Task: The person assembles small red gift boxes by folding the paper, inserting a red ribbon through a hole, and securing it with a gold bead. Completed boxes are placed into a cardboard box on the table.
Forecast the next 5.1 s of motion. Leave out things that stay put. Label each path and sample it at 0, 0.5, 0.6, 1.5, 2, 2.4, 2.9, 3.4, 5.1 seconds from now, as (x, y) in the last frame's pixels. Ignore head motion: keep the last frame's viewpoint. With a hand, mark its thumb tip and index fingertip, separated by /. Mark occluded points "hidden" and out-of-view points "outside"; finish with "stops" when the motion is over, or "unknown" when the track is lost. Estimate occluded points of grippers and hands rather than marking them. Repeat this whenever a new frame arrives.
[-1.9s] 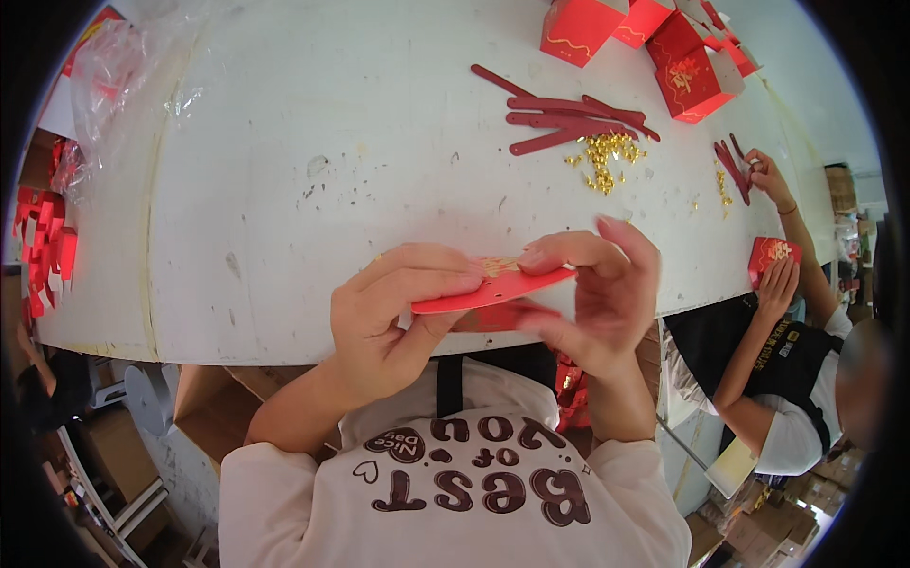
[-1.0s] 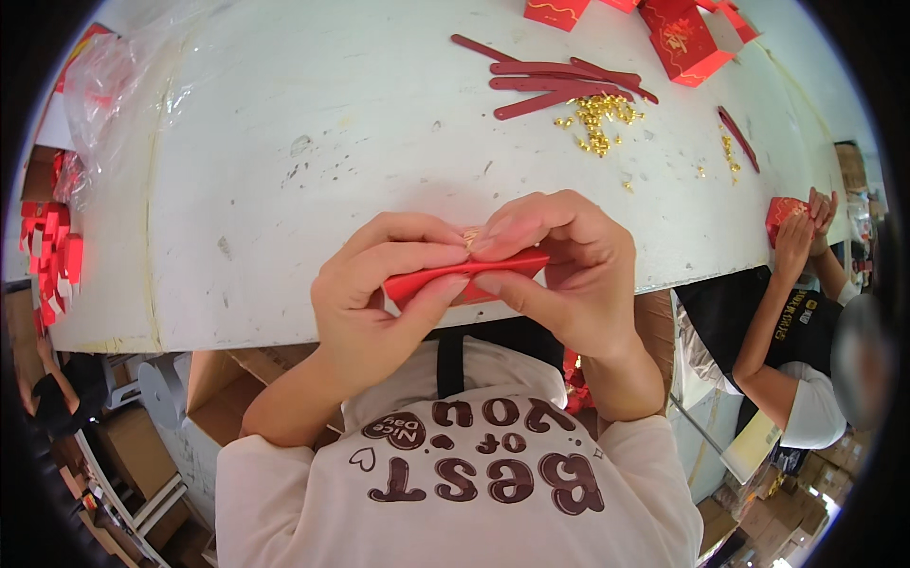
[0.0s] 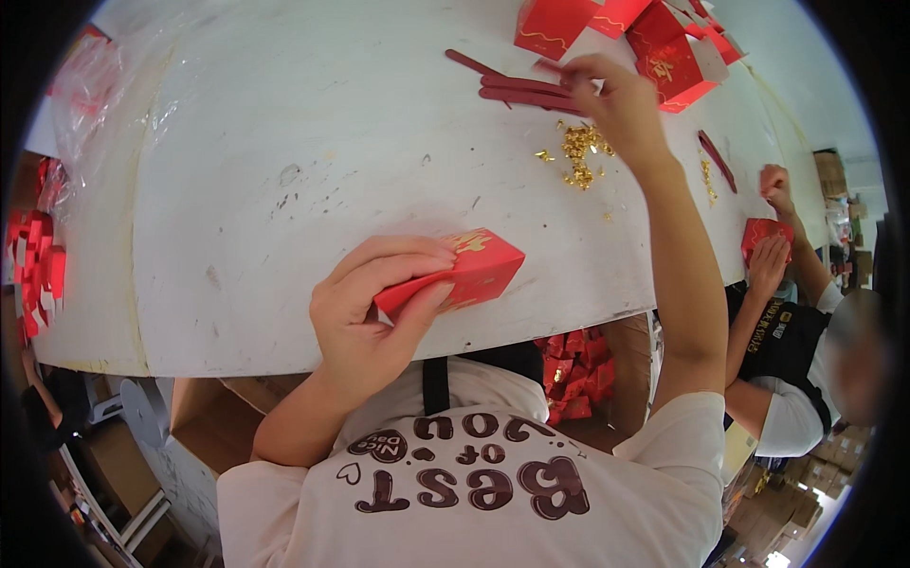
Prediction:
red gift box with gold character: (462, 274) (454, 279) (451, 285) (463, 264) (464, 253) (463, 254) (458, 272) (460, 261) (458, 260)
dark red ribbon strap: (557, 70) (554, 310) (513, 336) (426, 360) (419, 353) (414, 352) (441, 351) hidden (412, 307)
gold bead pin: hidden hidden hidden (511, 289) (448, 281) (448, 280) (456, 291) hidden hidden
left hand: (436, 281)/(440, 263) (447, 270)/(453, 242) (447, 269)/(453, 240) (428, 275)/(435, 251) (432, 279)/(439, 249) (428, 278)/(437, 248) (428, 296)/(432, 268) (438, 276)/(436, 190) (429, 285)/(432, 277)
right hand: (571, 86)/(566, 78) (501, 237)/(487, 216) (499, 242)/(483, 220) (527, 307)/(537, 293) (465, 300)/(473, 293) (462, 302)/(478, 294) (475, 288)/(504, 254) (473, 312)/(490, 289) (465, 321)/(486, 292)

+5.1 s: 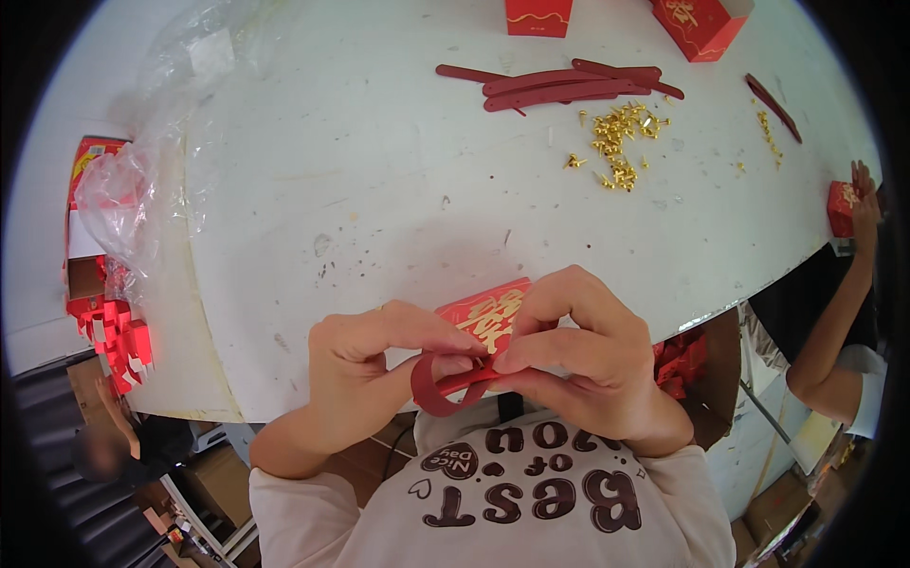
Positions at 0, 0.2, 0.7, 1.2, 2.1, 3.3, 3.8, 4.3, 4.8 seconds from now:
red gift box with gold character: (483, 324) (481, 325) (489, 336) (490, 341) (487, 347) (485, 331) (499, 313) (523, 303) (667, 330)
dark red ribbon strap: (432, 389) (435, 402) (472, 436) (479, 438) (480, 437) (447, 384) (470, 313) (560, 293) (745, 322)
gold bead pin: hidden hidden hidden hidden hidden hidden (479, 341) (543, 325) (726, 348)
left hand: (455, 355)/(460, 344) (454, 379)/(460, 356) (463, 393)/(486, 387) (467, 395)/(484, 394) (452, 400)/(478, 393) (460, 386)/(465, 365) (460, 320)/(473, 298) (571, 271)/(566, 233) (759, 152)/(747, 117)
right hand: (499, 381)/(509, 361) (495, 385)/(507, 355) (513, 393)/(500, 357) (511, 400)/(505, 364) (503, 395)/(511, 367) (504, 385)/(505, 356) (504, 369)/(503, 275) (561, 366)/(557, 310) (711, 385)/(722, 360)

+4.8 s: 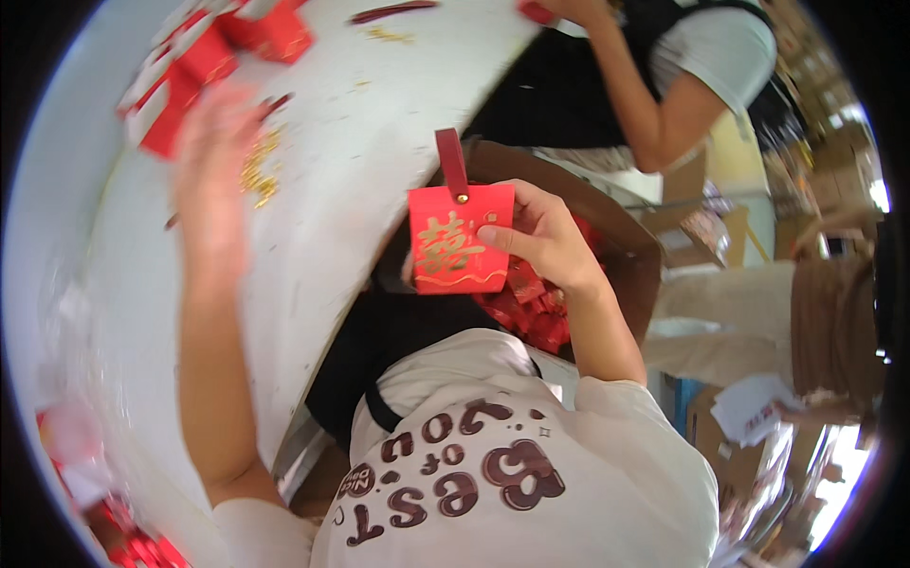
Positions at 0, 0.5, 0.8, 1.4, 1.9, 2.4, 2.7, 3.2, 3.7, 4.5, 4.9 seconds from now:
red gift box with gold character: (459, 239) (550, 253) (550, 253) (550, 253) (556, 254) (674, 267) (730, 330) (744, 378) (729, 372) (719, 334) (674, 246)
dark red ribbon strap: (452, 162) hidden hidden hidden hidden (706, 240) (776, 286) (795, 348) (779, 338) (771, 295) (703, 166)
gold bead pin: (462, 197) hidden hidden hidden hidden (694, 254) hidden hidden hidden (748, 305) (691, 199)
left hand: (225, 107)/(237, 90) (148, 118)/(133, 96) (147, 118)/(129, 103) (345, 292)/(334, 233) (395, 296)/(380, 240) (379, 290)/(385, 253) (377, 284)/(382, 251) (373, 282)/(377, 247) (360, 270)/(372, 247) stops
right hand: (484, 235)/(476, 208) (602, 293)/(606, 283) (599, 337)/(602, 330) (540, 268)/(564, 286) (554, 271)/(559, 268) (671, 299)/(684, 269) (725, 318)/(713, 294) (729, 339)/(721, 338) (710, 335)/(705, 335) (700, 305)/(695, 294) (664, 290)/(702, 251)

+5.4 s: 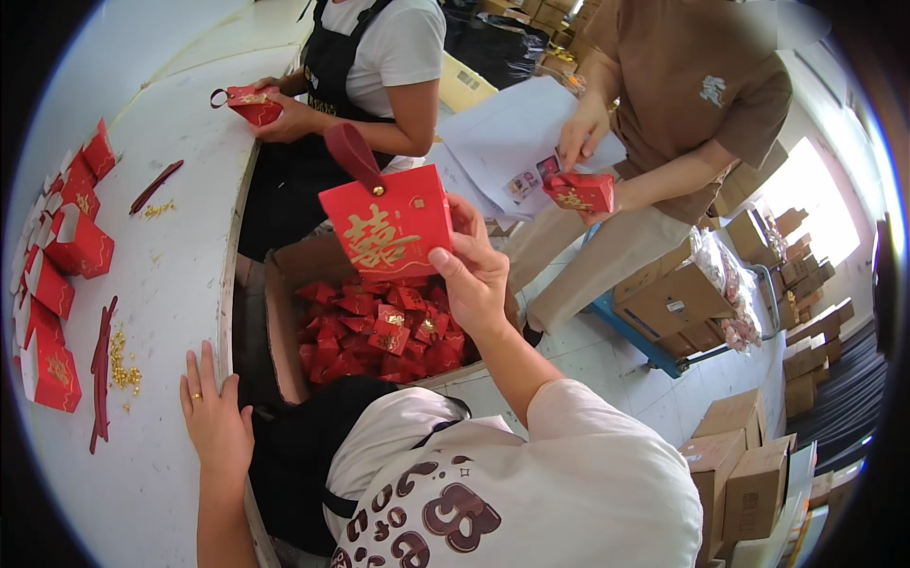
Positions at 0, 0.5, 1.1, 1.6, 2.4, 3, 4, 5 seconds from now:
red gift box with gold character: (390, 223) (284, 392) (280, 386) (285, 386) (292, 406) (289, 405) (305, 351) (267, 391)
dark red ribbon strap: (354, 156) (193, 389) (224, 344) (233, 335) (221, 412) (216, 406) (335, 435) (212, 341)
gold bead pin: (378, 190) (238, 399) (258, 364) (263, 355) (258, 410) (254, 411) (326, 398) (237, 364)
right hand: (429, 257)/(430, 233) (337, 416)/(306, 369) (324, 396)/(298, 360) (329, 386)/(306, 356) (325, 421)/(308, 371) (324, 422)/(306, 369) (326, 377)/(336, 348) (323, 409)/(295, 361)

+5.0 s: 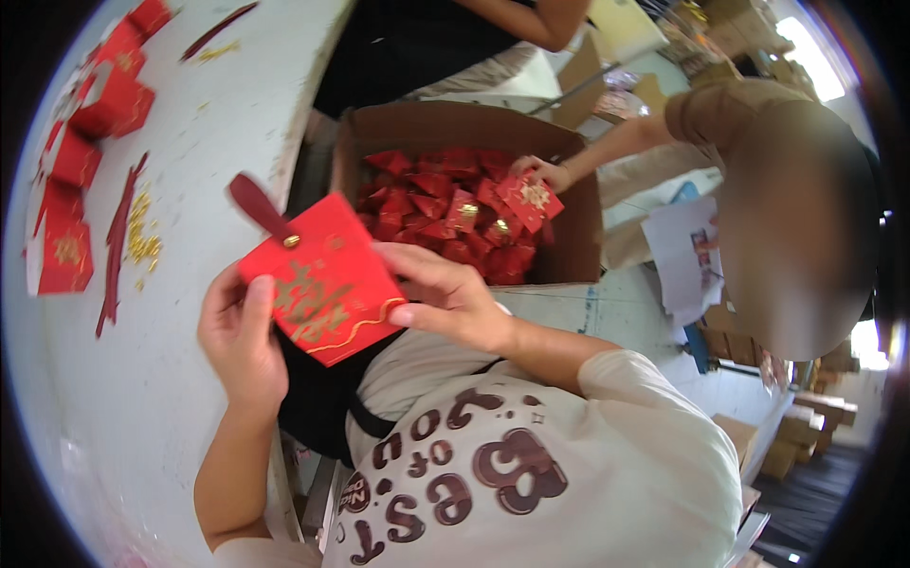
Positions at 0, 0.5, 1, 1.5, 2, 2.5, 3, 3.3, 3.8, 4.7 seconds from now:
red gift box with gold character: (324, 281) (334, 261) (324, 284) (339, 306) (362, 310) (362, 284) (353, 277) (361, 289) (411, 369) (419, 368)
dark red ribbon strap: (262, 209) (266, 177) (255, 212) (314, 239) (324, 248) (351, 328) (353, 376) (331, 367) (370, 400) (376, 393)
gold bead pin: (291, 241) (298, 223) (296, 259) (336, 282) (348, 282) hidden hidden hidden hidden hidden
left hand: (261, 281)/(256, 258) (308, 312)/(289, 262) (285, 316)/(287, 288) (304, 317)/(297, 319) (317, 313)/(317, 288) (350, 330)/(333, 299) (344, 337)/(343, 330) (344, 342)/(341, 334) (380, 383)/(383, 377) (386, 378)/(383, 369)
right hand: (395, 320)/(371, 248) (391, 318)/(377, 256) (381, 324)/(372, 286) (380, 304)/(387, 292) (389, 283)/(382, 257) (402, 317)/(393, 297) (400, 329)/(387, 314) (394, 366)/(377, 327) (422, 381)/(394, 370) (425, 380)/(412, 374)

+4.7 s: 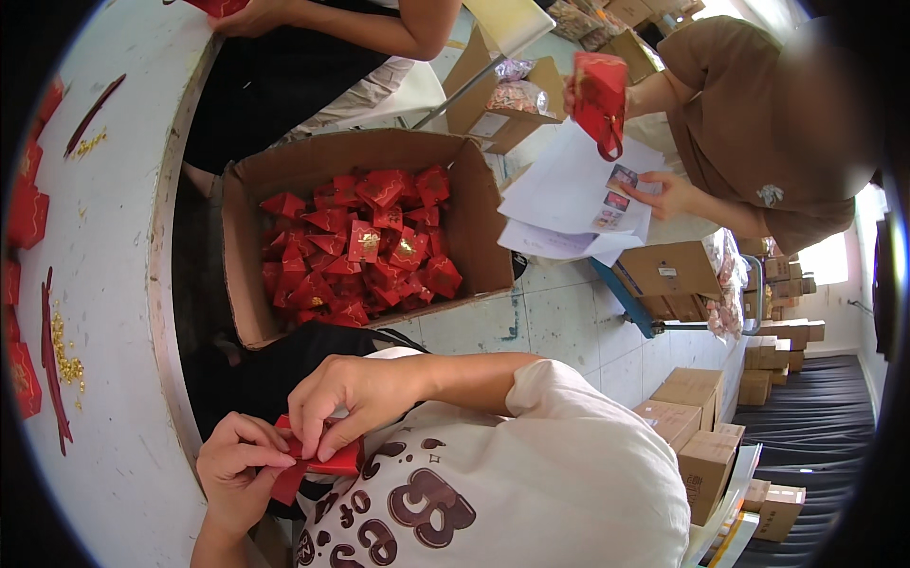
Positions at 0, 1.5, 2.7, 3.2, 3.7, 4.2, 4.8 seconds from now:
red gift box with gold character: (321, 447) (315, 452) (312, 449) (275, 420) (289, 406) (180, 204) (301, 116)
dark red ribbon strap: (289, 480) (323, 517) (316, 511) (215, 394) (213, 412) (104, 107) (277, 19)
gold bead pin: hidden hidden hidden (242, 402) (265, 389) (136, 156) (289, 64)
left hand: (297, 459)/(288, 456) (313, 497)/(315, 490) (305, 484)/(299, 478) (206, 379)/(204, 358) (207, 420)/(203, 355) unknown
right hand: (329, 459)/(314, 457) (340, 472)/(321, 472) (327, 466)/(314, 463) (311, 418)/(269, 366) (345, 349)/(269, 312) (369, 261)/(332, 250) (385, 245)/(361, 229)

